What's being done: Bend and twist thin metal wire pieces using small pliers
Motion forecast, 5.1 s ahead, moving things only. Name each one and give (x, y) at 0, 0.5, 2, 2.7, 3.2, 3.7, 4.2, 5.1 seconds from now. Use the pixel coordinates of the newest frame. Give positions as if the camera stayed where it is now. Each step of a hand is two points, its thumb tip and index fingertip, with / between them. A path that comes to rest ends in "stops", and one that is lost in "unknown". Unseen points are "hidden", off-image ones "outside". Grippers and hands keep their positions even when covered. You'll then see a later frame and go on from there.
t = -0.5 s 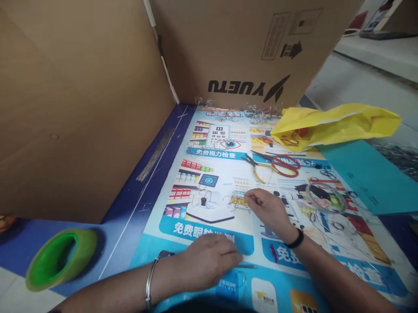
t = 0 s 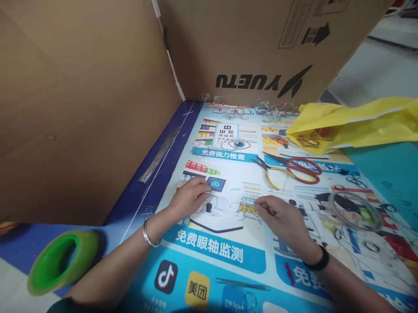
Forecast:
small yellow-handled pliers: (268, 170) (268, 170) (257, 161) (253, 165) (252, 167) (253, 167) (253, 167) (266, 159)
thin bent metal wire piece: hidden hidden hidden hidden (219, 195) (224, 202) (242, 204) (249, 166)
left hand: (206, 194)/(213, 190) (202, 192)/(208, 188) (207, 196)/(212, 197) (218, 199)/(217, 199) (215, 194)/(213, 197) (219, 200)/(219, 204) (238, 200)/(237, 203) (244, 168)/(241, 169)
right hand: (258, 206)/(256, 207) (261, 203)/(258, 206) (261, 170)/(262, 167) (253, 170)/(258, 167) (253, 171)/(258, 168) (253, 171)/(258, 168) (254, 171)/(257, 167) (261, 162)/(259, 168)

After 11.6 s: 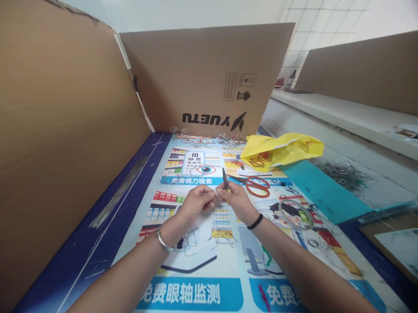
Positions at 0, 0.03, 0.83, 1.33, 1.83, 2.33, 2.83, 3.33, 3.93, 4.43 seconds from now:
small yellow-handled pliers: (226, 183) (226, 183) (220, 186) (219, 189) (219, 190) (218, 190) (220, 188) (218, 195) stops
thin bent metal wire piece: (216, 192) (216, 192) (213, 192) (213, 193) (211, 193) (212, 193) (205, 185) (201, 184) (206, 186) (207, 186)
left hand: (217, 193)/(213, 197) (217, 193)/(213, 197) (212, 189)/(211, 189) (211, 192)/(213, 195) (209, 188)/(211, 192) (210, 190)/(213, 191) (203, 181)/(203, 183) (198, 179)/(200, 182) (204, 184)/(205, 185) (208, 186)/(207, 186)
right hand: (217, 189)/(220, 191) (218, 189)/(220, 191) (214, 194)/(215, 195) (215, 194)/(215, 197) (214, 193)/(213, 197) (213, 194)/(216, 200) (214, 192)/(216, 194) (216, 199)/(219, 200) stops

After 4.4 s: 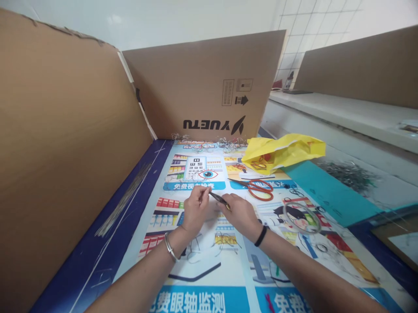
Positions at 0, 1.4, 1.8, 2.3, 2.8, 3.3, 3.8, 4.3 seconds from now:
small yellow-handled pliers: (221, 200) (220, 210) (219, 205) (218, 204) (217, 204) (215, 202) (216, 205) (219, 206)
left hand: (209, 191)/(208, 191) (203, 184)/(202, 186) stops
right hand: (220, 204)/(222, 202) (218, 207)/(217, 218) stops

